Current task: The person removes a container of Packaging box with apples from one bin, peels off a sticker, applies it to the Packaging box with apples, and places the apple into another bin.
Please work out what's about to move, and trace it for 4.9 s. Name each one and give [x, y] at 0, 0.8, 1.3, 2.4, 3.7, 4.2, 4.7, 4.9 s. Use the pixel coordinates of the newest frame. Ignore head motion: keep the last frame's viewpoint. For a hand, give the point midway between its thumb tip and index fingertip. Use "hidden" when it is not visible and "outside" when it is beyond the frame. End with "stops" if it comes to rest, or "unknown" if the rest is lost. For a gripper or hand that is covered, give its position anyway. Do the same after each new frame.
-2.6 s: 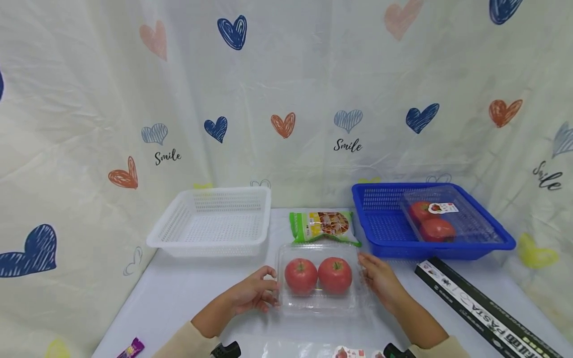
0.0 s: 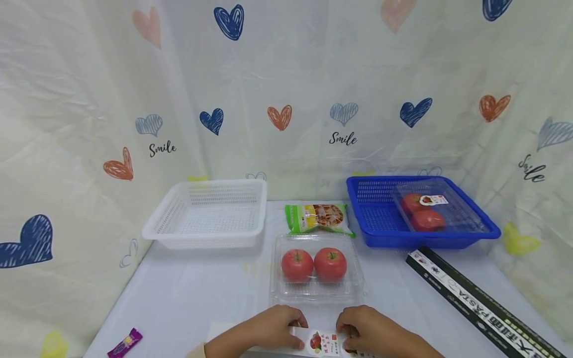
sticker backing sheet: [310, 343] [304, 346] [297, 348] [296, 345] [294, 350] [297, 348] [302, 343] [302, 343]
fruit label sticker: [323, 343] [316, 349] hidden hidden hidden hidden [317, 331] [323, 330]
left hand: [312, 341] [316, 341] [317, 341] [314, 329] [317, 336] [308, 338] [297, 335] [296, 337]
right hand: [347, 343] [319, 350] [314, 354] [315, 340] [308, 351] [315, 349] [329, 341] [335, 337]

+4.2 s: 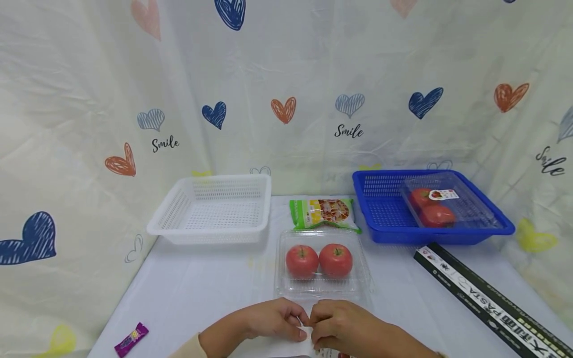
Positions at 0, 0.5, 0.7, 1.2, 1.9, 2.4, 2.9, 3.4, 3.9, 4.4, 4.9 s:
sticker backing sheet: [303, 347] [307, 341] [307, 341] [306, 345] [313, 342] stops
fruit label sticker: hidden [325, 336] [328, 334] [330, 328] [331, 281] [328, 262] [322, 258] stops
left hand: [314, 336] [302, 333] [301, 335] [297, 336] [284, 279] [290, 269] stops
right hand: [320, 348] [336, 340] [341, 336] [346, 317] [343, 269] [330, 258] [323, 254] [324, 255] [327, 257] [319, 262] [319, 255]

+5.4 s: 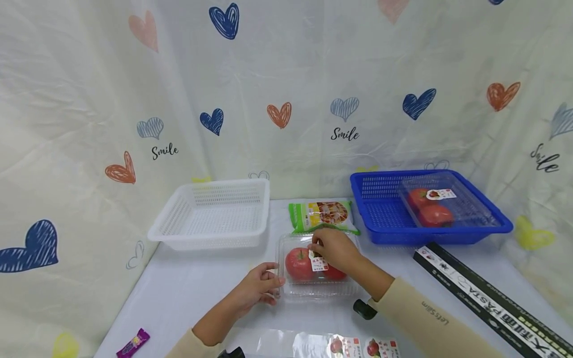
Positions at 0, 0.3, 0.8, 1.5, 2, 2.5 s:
left hand: [288, 272] [288, 273] [288, 273] [287, 275] [291, 285] [286, 263]
right hand: [318, 249] [326, 248] [329, 256] [330, 255] [343, 240] [353, 258]

